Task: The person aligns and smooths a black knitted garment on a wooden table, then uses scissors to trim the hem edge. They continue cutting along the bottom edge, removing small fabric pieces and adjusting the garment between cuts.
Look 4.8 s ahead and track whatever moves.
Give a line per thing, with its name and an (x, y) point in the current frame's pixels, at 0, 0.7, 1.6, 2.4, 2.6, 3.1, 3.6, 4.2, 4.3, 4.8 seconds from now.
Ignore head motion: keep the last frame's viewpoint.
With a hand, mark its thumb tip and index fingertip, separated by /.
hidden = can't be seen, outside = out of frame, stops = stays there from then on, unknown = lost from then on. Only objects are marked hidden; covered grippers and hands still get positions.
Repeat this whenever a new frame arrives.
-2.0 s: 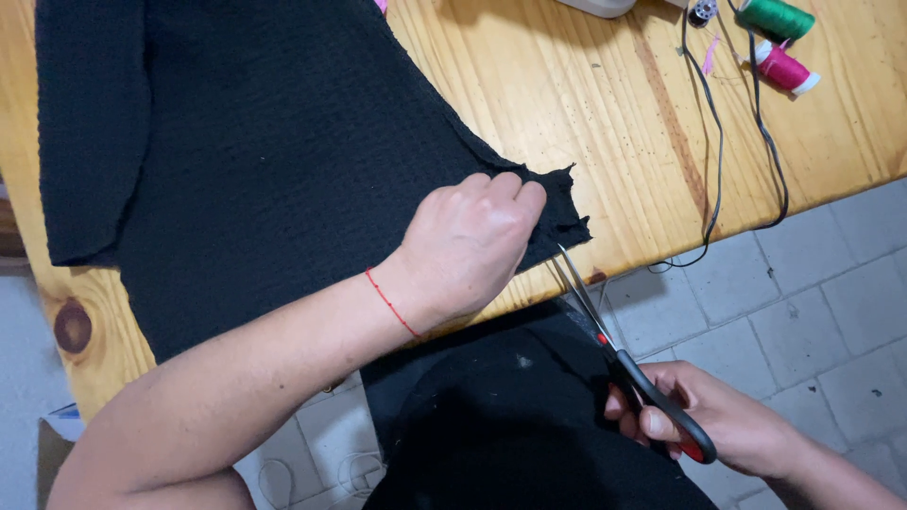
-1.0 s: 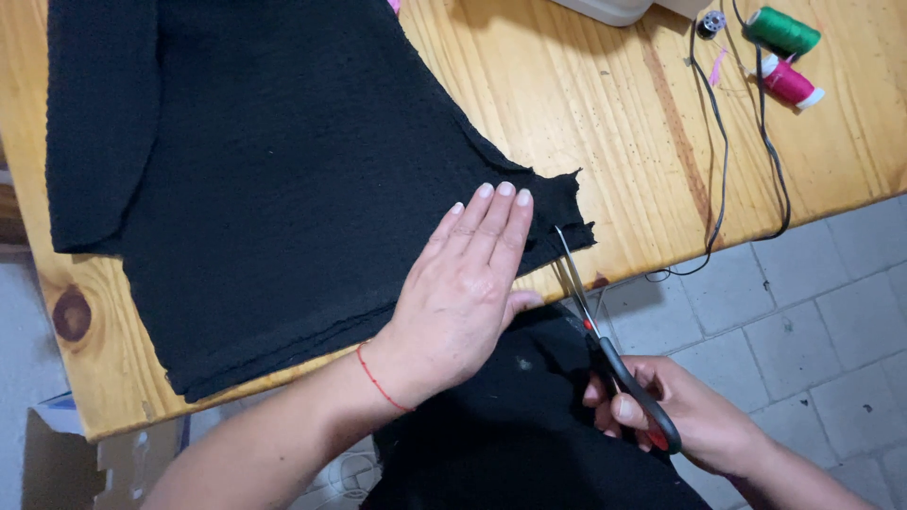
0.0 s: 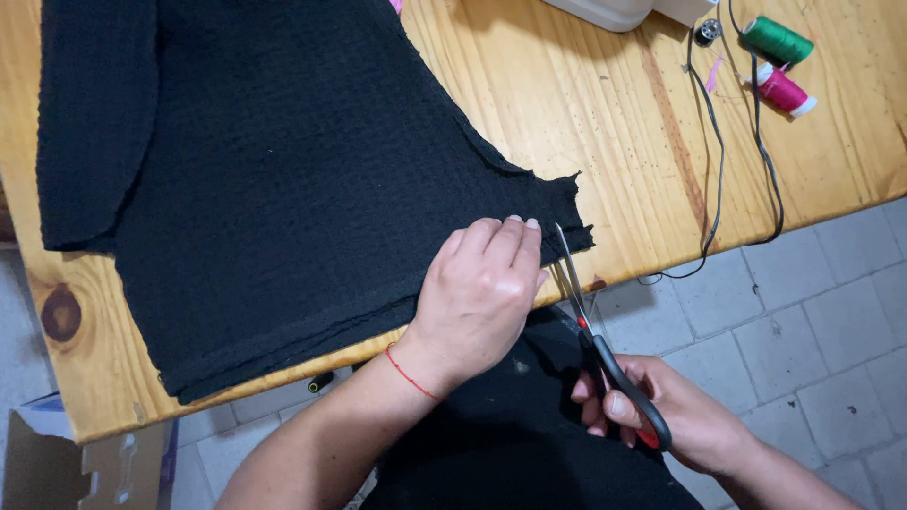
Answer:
scissors with black and red handles: (588, 331) (582, 318) (583, 319) (583, 325) (580, 319) (580, 314) (582, 314) (578, 304) stops
left hand: (534, 264)/(534, 225) (534, 247)/(536, 226) (550, 240)/(537, 222) (546, 247)/(539, 221) (534, 253)/(537, 223) stops
right hand: (606, 399)/(576, 398) (593, 387)/(567, 386) (596, 390)/(566, 386) (599, 404)/(565, 391) (593, 395)/(564, 385) (588, 385)/(577, 392) (585, 383)/(595, 398) (593, 372)/(572, 382) (593, 369)/(572, 380) (583, 369)/(593, 389)

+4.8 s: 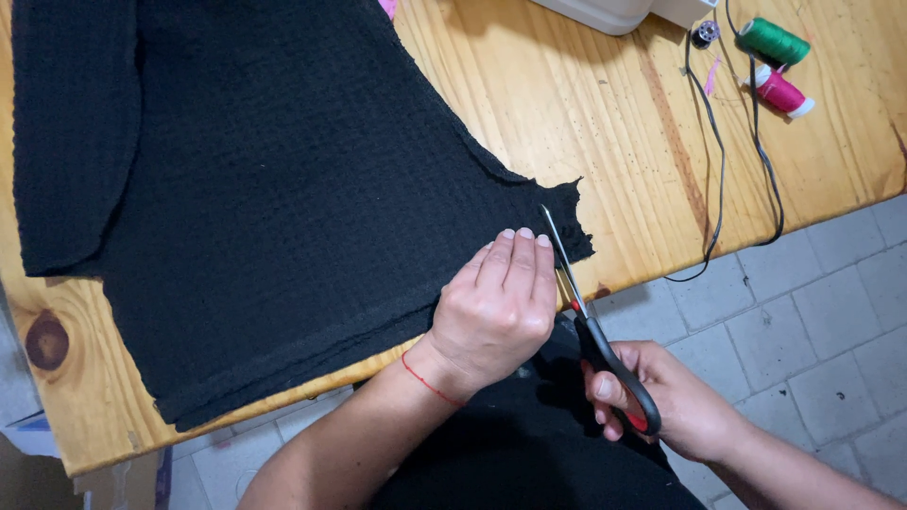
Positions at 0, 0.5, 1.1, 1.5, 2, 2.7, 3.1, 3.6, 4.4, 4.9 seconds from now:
scissors with black and red handles: (582, 313) (579, 302) (580, 303) (579, 292) (581, 295) (576, 282) (575, 275) (575, 267) (573, 261) (573, 259)
right hand: (591, 380)/(601, 398) (599, 370)/(579, 381) (594, 369)/(582, 384) (593, 357)/(586, 375) (581, 358)/(598, 379) (581, 341)/(590, 367) (585, 336)/(579, 359) (577, 322)/(592, 353) (577, 318)/(592, 346) (577, 313)/(588, 346)

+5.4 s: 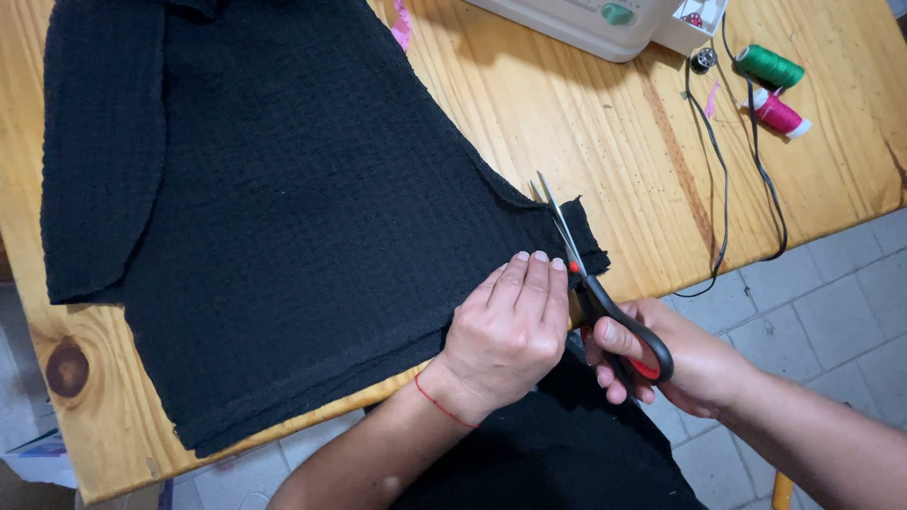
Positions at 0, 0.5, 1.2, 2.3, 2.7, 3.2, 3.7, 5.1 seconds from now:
scissors with black and red handles: (582, 273) (581, 274) (580, 282) (579, 291) (578, 283) (577, 281) (602, 268) (723, 263)
black knitted garment: (286, 194) (286, 194) (286, 194) (286, 191) (286, 189) (285, 189) (287, 188) (308, 181)
left hand: (557, 294)/(561, 265) (554, 315)/(561, 263) (530, 227)/(531, 190) (534, 222)/(530, 198) (536, 221)/(527, 199) (538, 217)/(525, 199) (536, 221)/(531, 199) (547, 272)/(532, 281)
right hand: (593, 328)/(599, 366) (585, 328)/(593, 359) (589, 348)/(582, 367) (580, 375)/(579, 366) (576, 370)/(581, 362) (573, 355)/(590, 361) (604, 347)/(588, 341) (680, 331)/(654, 308)

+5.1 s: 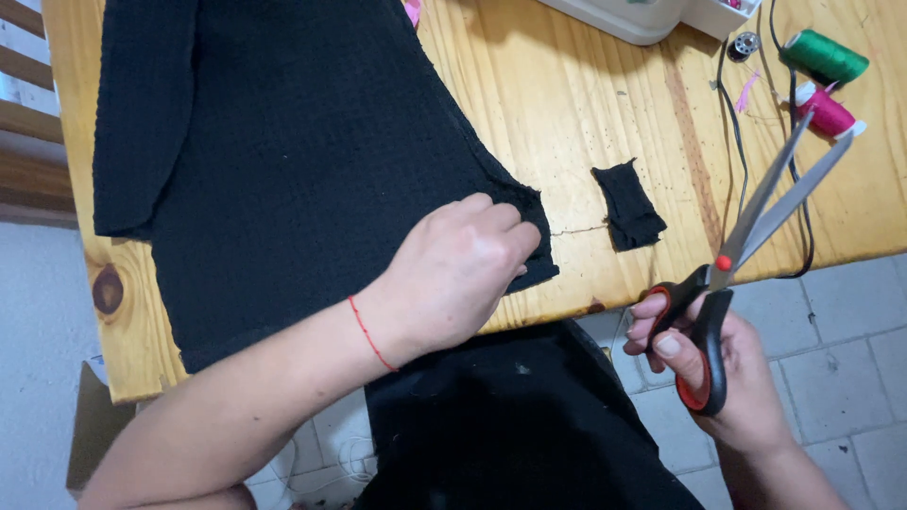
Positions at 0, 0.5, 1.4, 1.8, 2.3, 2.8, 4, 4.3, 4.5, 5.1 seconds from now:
scissors with black and red handles: (720, 272) (701, 283) (676, 290) (668, 291) (664, 290) (659, 302) (578, 374) (564, 361) (554, 352) (540, 330)
black knitted garment: (300, 146) (303, 146) (302, 148) (300, 146) (300, 146) (300, 146) (272, 160) (263, 158) (258, 157) (256, 153)
left hand: (521, 258)/(503, 265) (510, 254)/(506, 285) (503, 249)/(504, 273) (527, 257)/(530, 260) (530, 279)/(539, 257) (514, 350)/(535, 209) (477, 260)/(477, 279) (471, 249)/(468, 277) (477, 252)/(471, 281) (494, 244)/(477, 275)
right hand: (659, 337)/(642, 311) (645, 347)/(629, 324) (624, 355)/(614, 341) (620, 354)/(610, 342) (615, 354)/(608, 337) (623, 379)/(607, 355) (582, 456)/(575, 452) (564, 440)/(555, 434) (547, 430)/(543, 425) (528, 403)/(537, 404)

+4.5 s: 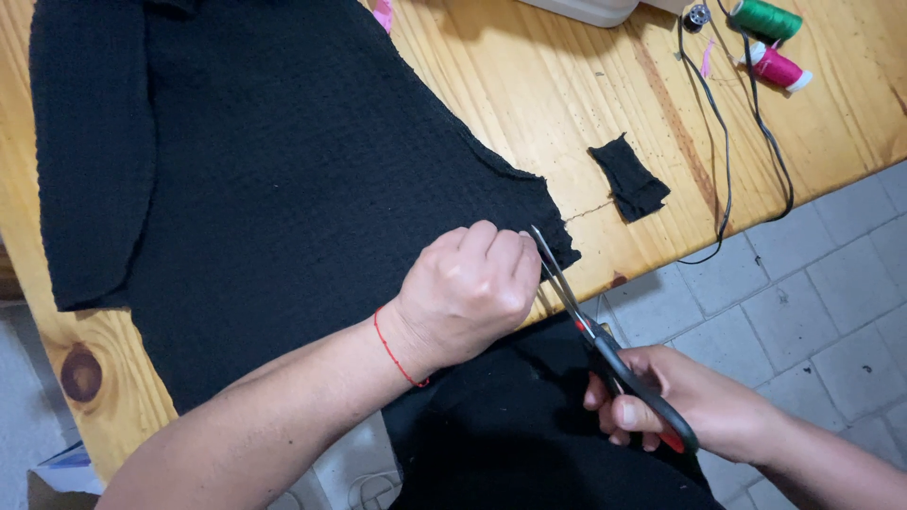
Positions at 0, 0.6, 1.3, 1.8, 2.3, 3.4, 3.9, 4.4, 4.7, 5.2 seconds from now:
scissors with black and red handles: (591, 333) (570, 315) (571, 321) (566, 310) (566, 312) (565, 312) (566, 313) (564, 304) (566, 307) (562, 293)
black knitted garment: (278, 184) (275, 180) (276, 180) (276, 177) (275, 179) (270, 182) (268, 182) (266, 180) (264, 182) (259, 183)
left hand: (511, 247)/(508, 278) (526, 235)/(512, 270) (512, 249)/(506, 279) (517, 250)/(512, 269) (515, 239)/(513, 248) (519, 239)/(516, 245) (515, 249)/(519, 244) (519, 255)/(523, 245) stops
right hand: (610, 409)/(593, 408) (581, 388)/(580, 389) (581, 394)/(573, 394) (573, 383)/(577, 384) (569, 382)/(585, 387) (565, 381)/(584, 386) (564, 379)/(590, 386) (567, 368)/(583, 379) (566, 370)/(592, 378) (563, 357)/(579, 368)

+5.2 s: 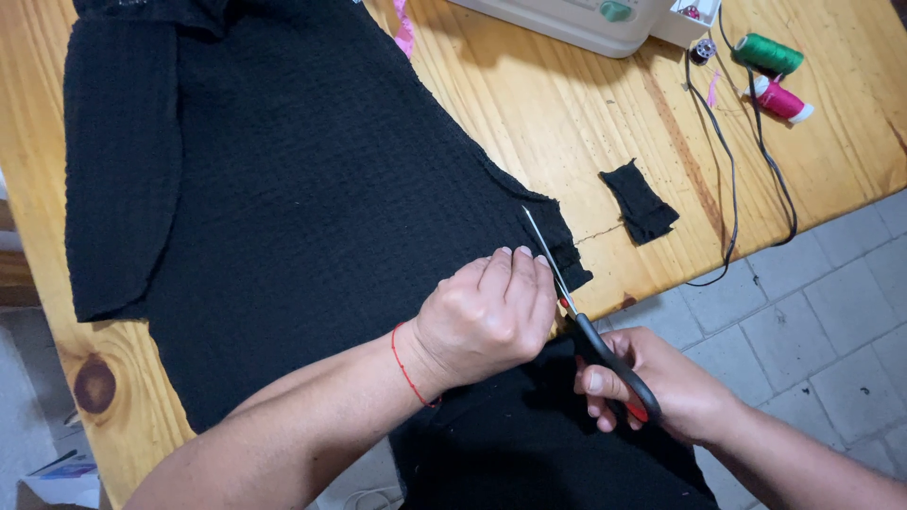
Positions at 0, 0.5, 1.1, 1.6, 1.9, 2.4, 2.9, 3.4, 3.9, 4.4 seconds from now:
scissors with black and red handles: (574, 312) (574, 313) (571, 301) (570, 294) (576, 305) (572, 287) (570, 287) (568, 287) (567, 289) (563, 279)
left hand: (541, 280)/(543, 266) (538, 278)/(542, 265) (548, 277)/(541, 265) (544, 275)/(542, 263) (534, 272)/(538, 260) (545, 276)/(541, 265) (553, 268)/(536, 265) (502, 199)/(507, 186) (512, 200)/(505, 197) (511, 202)/(502, 193)
right hand: (576, 376)/(590, 386) (574, 374)/(599, 392) (571, 362)/(595, 382) (576, 359)/(585, 379) (587, 372)/(584, 383) (571, 353)/(581, 373) (568, 352)/(597, 378) (567, 353)/(592, 368) (565, 359)/(588, 370) (559, 350)/(581, 360)

